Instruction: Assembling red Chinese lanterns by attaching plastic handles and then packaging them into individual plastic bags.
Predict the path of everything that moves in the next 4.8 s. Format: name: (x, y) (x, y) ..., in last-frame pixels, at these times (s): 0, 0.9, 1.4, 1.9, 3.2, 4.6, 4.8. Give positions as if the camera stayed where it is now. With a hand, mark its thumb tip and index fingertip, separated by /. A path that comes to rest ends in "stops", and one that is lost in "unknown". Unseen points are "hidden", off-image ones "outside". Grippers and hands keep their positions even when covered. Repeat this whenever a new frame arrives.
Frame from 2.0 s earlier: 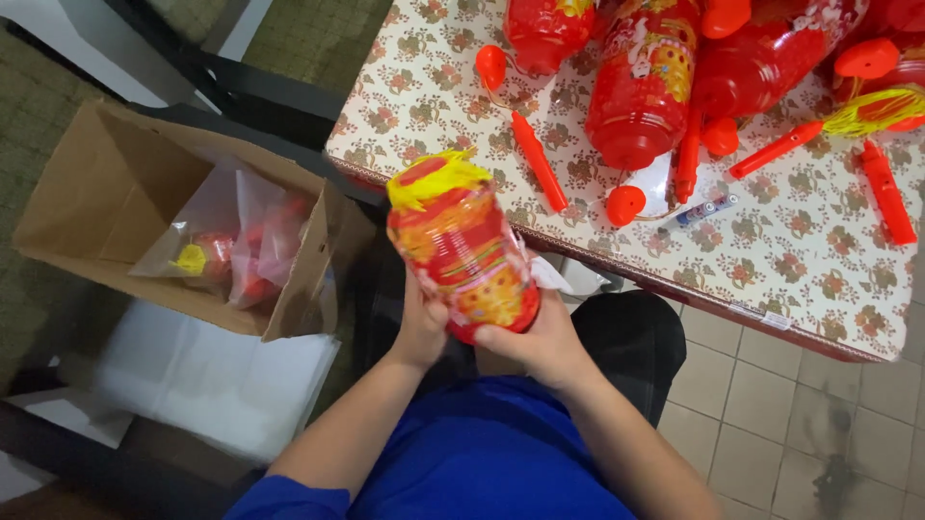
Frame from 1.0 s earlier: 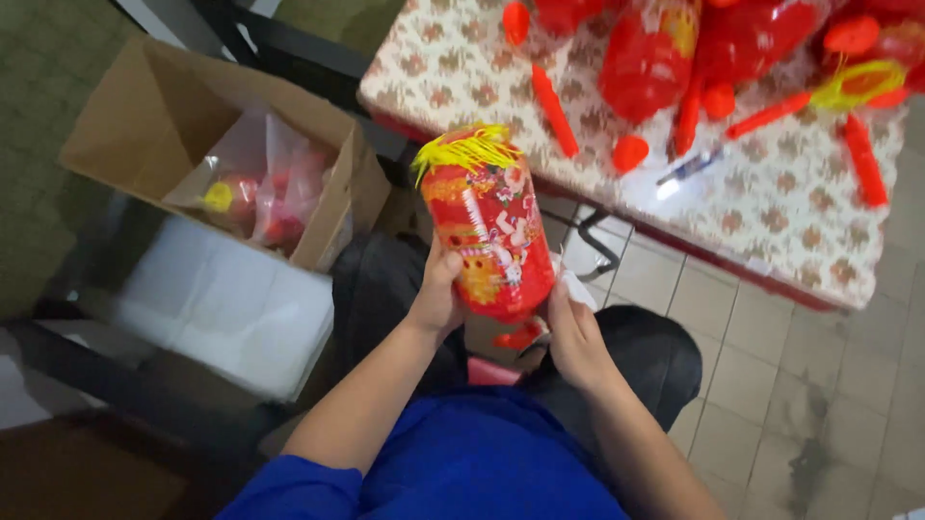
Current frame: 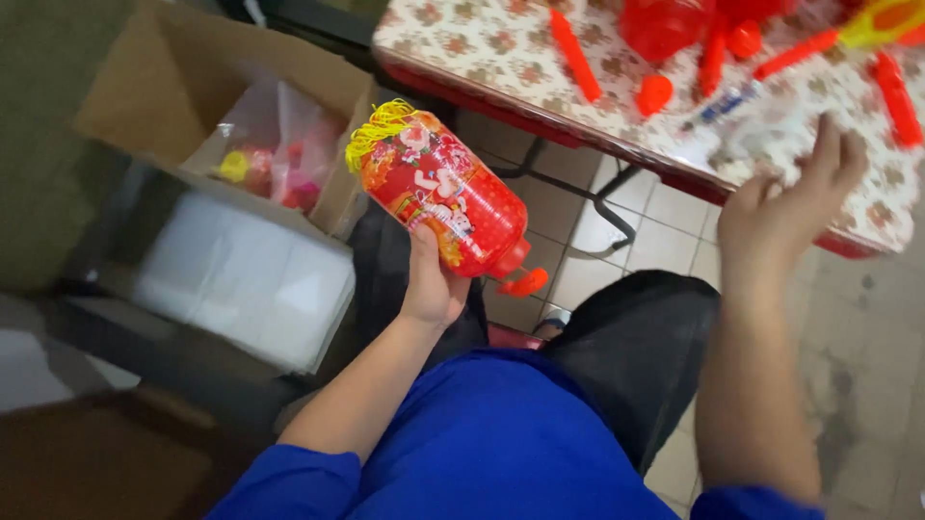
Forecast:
red lantern with yellow tassel and handle: (441, 195) (256, 208) (440, 284) (453, 298) (512, 260) (567, 251) (566, 252)
clear plastic bag: hidden hidden hidden hidden (242, 292) (374, 245) (369, 296)
left hand: (423, 232)/(442, 190) (263, 239)/(248, 207) (434, 300)/(456, 306) (347, 317)/(312, 280) (157, 302)/(182, 296) (251, 233)/(259, 212) (251, 297)/(262, 296)
right hand: (778, 171)/(830, 117) (462, 327)/(459, 328) (473, 271)/(443, 253) (475, 309)/(447, 267) (548, 278)/(509, 258) (600, 262)/(554, 242) (605, 262)/(558, 247)

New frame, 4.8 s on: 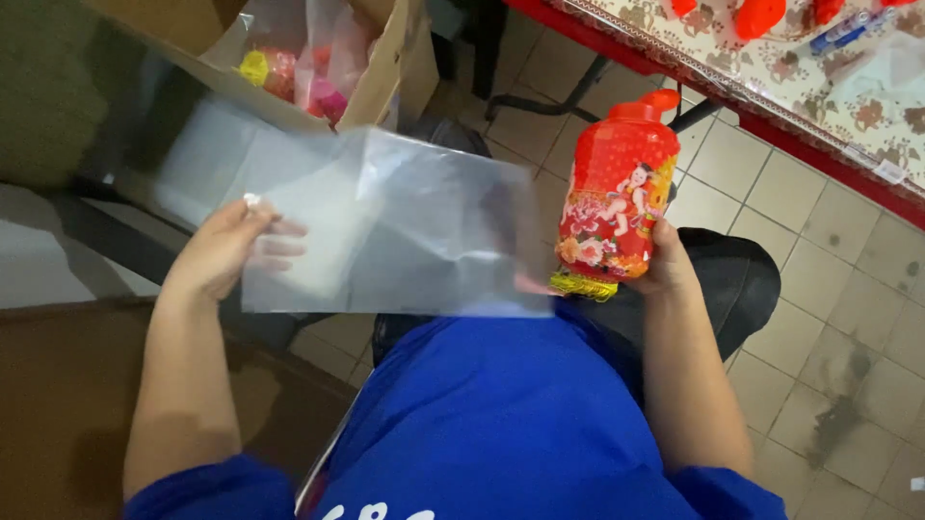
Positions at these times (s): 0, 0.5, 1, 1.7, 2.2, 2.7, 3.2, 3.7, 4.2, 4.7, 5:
red lantern with yellow tassel and handle: (616, 198) (586, 206) (577, 202) (570, 133) (593, 128) (594, 126) (517, 178) (489, 184) (477, 183) (464, 186) (456, 184)
clear plastic bag: (393, 224) (433, 221) (433, 211) (446, 252) (453, 226) (463, 231) (450, 179) (445, 177) (434, 184) (426, 212) (434, 219)
left hand: (270, 210)/(281, 210) (449, 238)/(431, 207) (466, 240)/(465, 247) (467, 233)/(467, 233) (454, 205)/(455, 200) (453, 201)/(454, 196) (420, 139)/(425, 147) (405, 152)/(423, 164) (393, 153)/(418, 159) (391, 148)/(418, 148) (379, 157)/(404, 149)
right hand: (659, 213)/(606, 192) (615, 228)/(576, 200) (590, 231)/(572, 177) (570, 181)/(559, 125) (561, 172)/(596, 122) (588, 169)/(584, 111) (476, 258)/(506, 192) (491, 255)/(491, 188) (513, 215)/(500, 222) (511, 199)/(488, 200) (509, 184)/(504, 177)

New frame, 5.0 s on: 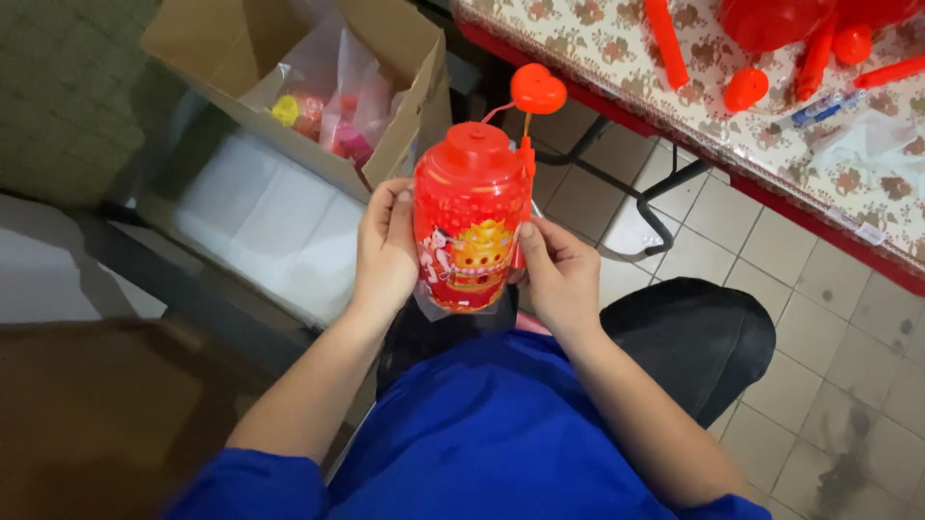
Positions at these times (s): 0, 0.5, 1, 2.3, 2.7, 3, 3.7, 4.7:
red lantern with yellow tassel and handle: (470, 221) (473, 208) (472, 215) (458, 250) (438, 247) (436, 253) (426, 245) (411, 260)
clear plastic bag: (448, 253) (457, 186) (457, 174) (428, 193) (418, 218) (425, 224) (436, 233) (427, 242)
left hand: (402, 193)/(425, 188) (409, 197)/(421, 166) (402, 198)/(417, 160) (427, 245)/(437, 196) (437, 238)/(440, 211) (417, 221)/(422, 195) (414, 189)/(417, 172) (416, 195)/(413, 201)
right hand: (519, 224)/(514, 217) (480, 269)/(516, 207) (577, 247)/(495, 181) (460, 287)/(544, 196) (470, 297)/(503, 244) (493, 287)/(523, 220) (502, 276)/(500, 265) (498, 267)/(491, 236)

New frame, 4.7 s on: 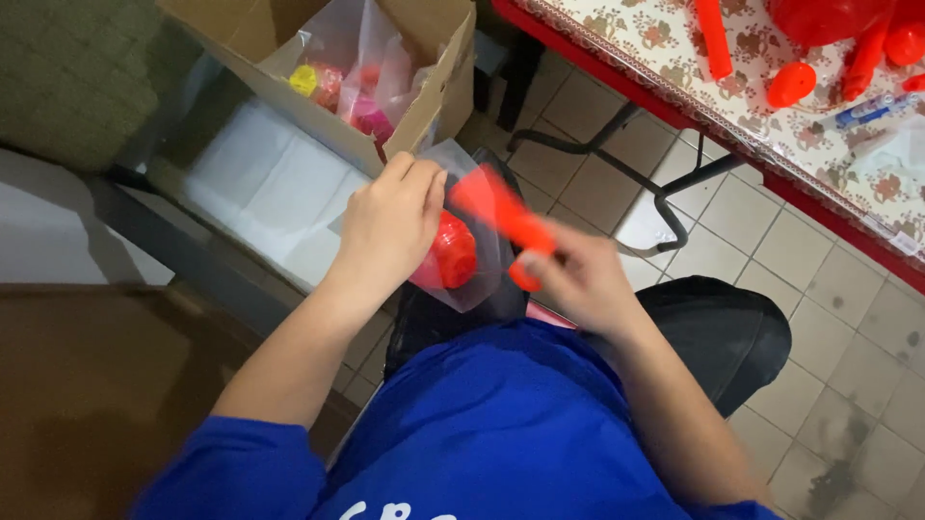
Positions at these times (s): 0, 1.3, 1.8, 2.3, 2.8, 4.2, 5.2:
red lantern with yellow tassel and handle: (431, 246) (412, 224) (409, 219) (415, 220) (437, 231) (650, 258) (593, 245)
clear plastic bag: (448, 228) (430, 209) (433, 212) (443, 212) (445, 220) (669, 263) (617, 220)
left hand: (440, 179)/(436, 185) (422, 283)/(429, 236) (440, 234)/(437, 218) (449, 221)/(449, 202) (437, 231)/(453, 222) (570, 233)/(568, 232) (491, 213)/(496, 203)
right hand: (520, 258)/(515, 226) (512, 244)/(495, 238) (526, 293)/(522, 277) (519, 290)/(508, 267) (521, 242)/(514, 213) (750, 342)/(771, 284) (793, 219)/(894, 195)

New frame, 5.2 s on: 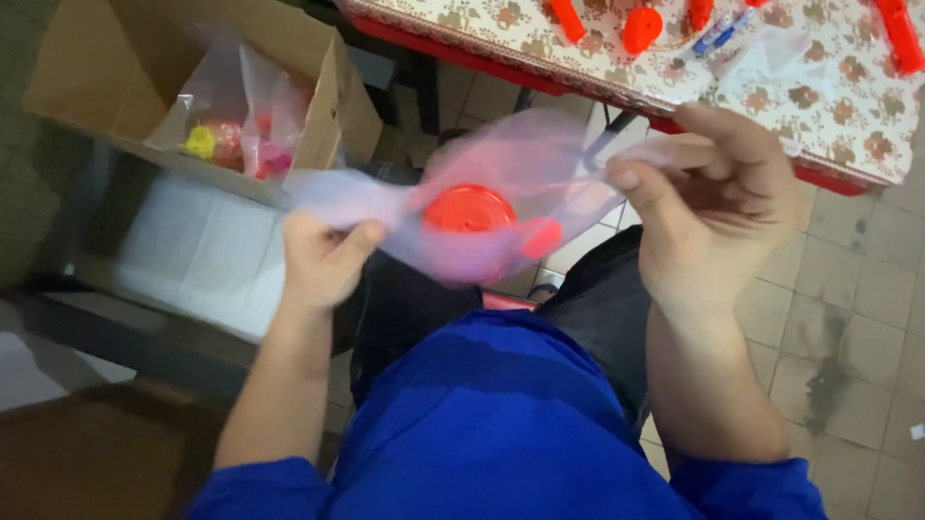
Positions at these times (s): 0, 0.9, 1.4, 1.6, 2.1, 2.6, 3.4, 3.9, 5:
red lantern with yellow tassel and handle: (470, 231) (376, 258) (388, 261) (381, 261) (366, 259) (370, 260) (382, 263) (387, 261) (374, 262)
clear plastic bag: (484, 202) (391, 206) (397, 224) (387, 216) (385, 252) (389, 267) (383, 211) (388, 215) (372, 236)
left hand: (376, 226)/(386, 214) (339, 273)/(320, 229) (345, 249)/(347, 247) (307, 236)/(332, 254) (283, 246)/(312, 243) (334, 280)/(321, 226) (311, 218)/(332, 237) (316, 213)/(340, 239) (280, 232)/(323, 251)
right hand: (622, 161)/(686, 117) (473, 252)/(447, 207) (487, 225)/(478, 256) (501, 212)/(477, 245) (517, 241)/(515, 223) (473, 272)/(462, 226) (515, 199)/(477, 236) (521, 177)/(480, 214) (480, 289)/(456, 189)

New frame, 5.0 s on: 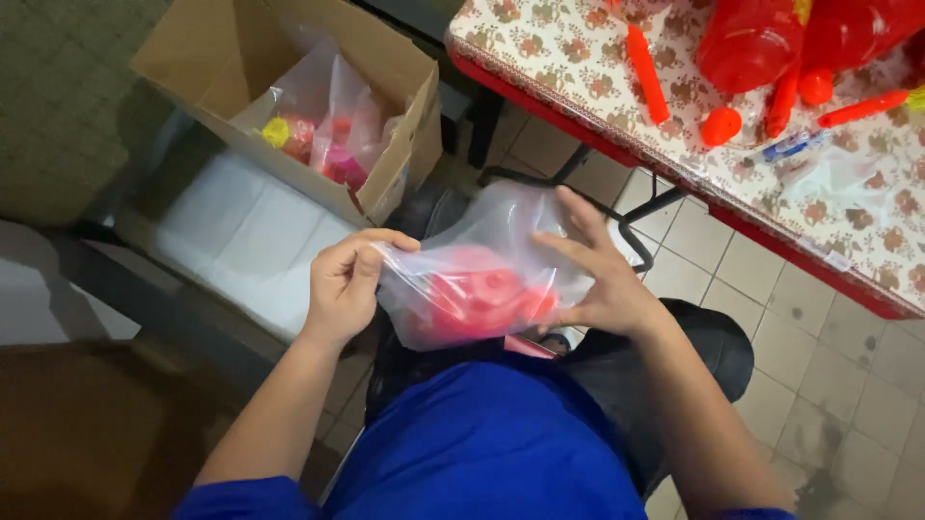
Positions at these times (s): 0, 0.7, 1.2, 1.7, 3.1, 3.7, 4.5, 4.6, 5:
red lantern with yellow tassel and handle: (470, 296) (458, 269) outside (290, 76) (282, 103) stops
clear plastic bag: (474, 272) (455, 265) (153, 7) (290, 66) (292, 91) (275, 85) stops
left hand: (374, 245)/(399, 269) (403, 244)/(419, 229) (144, 1)/(167, 29) (277, 33)/(272, 47) (307, 46)/(289, 59) (549, 101)/(562, 80) outside outside outside
right hand: (533, 336)/(533, 238) (549, 220)/(516, 223) (494, 163)/(493, 130) (564, 264)/(572, 251) (586, 186)/(582, 170) (924, 176)/(918, 160) (881, 173)/(908, 156) (887, 168)/(916, 151) (899, 169)/outside

